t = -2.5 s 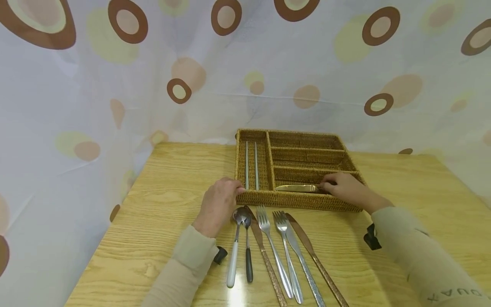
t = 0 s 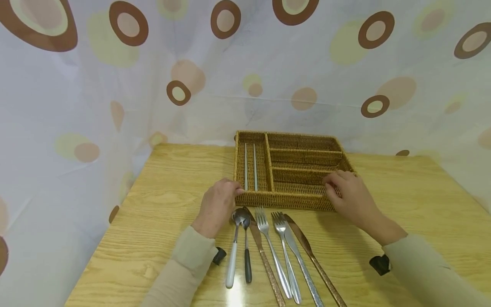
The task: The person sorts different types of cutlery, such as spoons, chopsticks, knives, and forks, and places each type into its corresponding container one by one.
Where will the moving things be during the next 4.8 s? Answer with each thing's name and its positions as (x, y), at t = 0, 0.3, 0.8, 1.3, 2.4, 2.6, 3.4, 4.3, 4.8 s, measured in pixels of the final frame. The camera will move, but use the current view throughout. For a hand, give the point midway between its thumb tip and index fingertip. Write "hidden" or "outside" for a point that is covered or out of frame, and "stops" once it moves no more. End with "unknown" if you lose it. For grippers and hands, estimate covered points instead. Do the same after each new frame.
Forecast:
copper table knife: (313, 258) (313, 258) (313, 257) (314, 257) (321, 251) (322, 250) (320, 225) (328, 190) (320, 188)
right hand: (327, 185) (322, 215) (316, 261) (320, 259) (324, 252) (325, 250) (323, 228) (331, 193) (325, 189)

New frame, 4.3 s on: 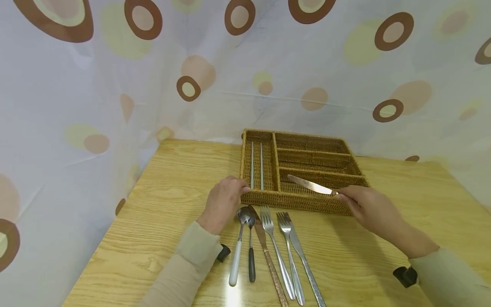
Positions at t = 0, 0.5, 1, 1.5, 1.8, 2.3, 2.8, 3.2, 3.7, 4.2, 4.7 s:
copper table knife: (335, 193) (326, 190) (323, 194) (321, 195) (318, 195) hidden hidden hidden hidden hidden hidden
right hand: (339, 195) (332, 192) (325, 195) (327, 194) (326, 194) (329, 189) (335, 182) (338, 187) (337, 203) (310, 262) (317, 263)

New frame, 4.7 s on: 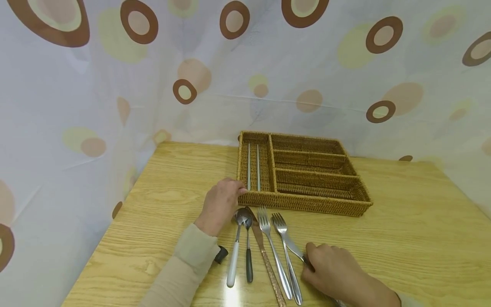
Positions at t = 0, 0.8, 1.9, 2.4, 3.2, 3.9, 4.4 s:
silver table knife: (308, 263) (318, 258) (333, 249) (334, 221) (327, 192) (321, 194) (320, 193)
right hand: (314, 262) (324, 259) (335, 250) (338, 220) (330, 192) stops

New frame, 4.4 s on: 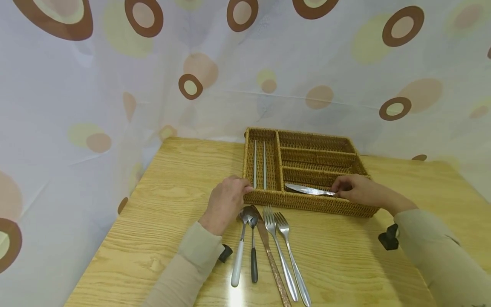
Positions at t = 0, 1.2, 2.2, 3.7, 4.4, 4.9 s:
silver fork: (292, 256) (292, 256) (292, 256) (302, 258) (308, 260) (315, 262)
left hand: (257, 188) (258, 188) (258, 184) (305, 241) (311, 243) (316, 250)
right hand: (336, 191) (366, 178) (373, 184) stops

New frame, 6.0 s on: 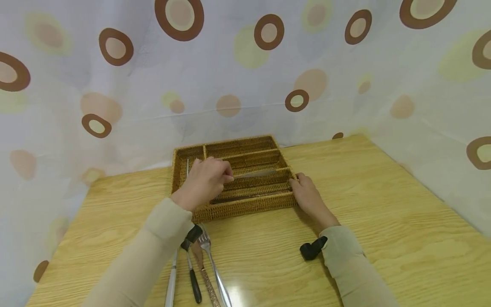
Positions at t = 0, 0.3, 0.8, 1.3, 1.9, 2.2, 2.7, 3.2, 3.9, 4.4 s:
silver fork: (239, 177) (241, 166) (242, 161) hidden hidden hidden hidden hidden hidden hidden
left hand: (239, 179) (241, 169) (245, 163) (246, 171) (246, 170) (252, 167) (268, 216) (227, 272) (224, 270) (226, 263)

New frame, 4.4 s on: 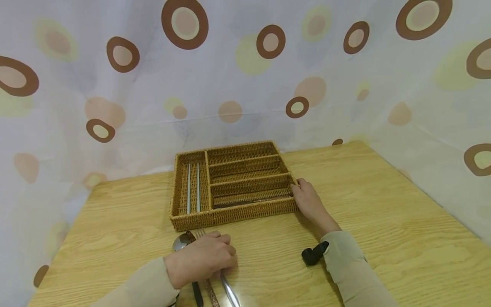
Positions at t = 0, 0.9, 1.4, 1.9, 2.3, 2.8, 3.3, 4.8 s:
silver fork: (221, 273) (232, 270) (239, 247) (233, 200) (234, 179) (244, 169) (254, 174) hidden
left hand: (227, 267) (242, 267) (247, 246) (243, 201) (244, 183) (249, 170) (255, 176) (244, 228)

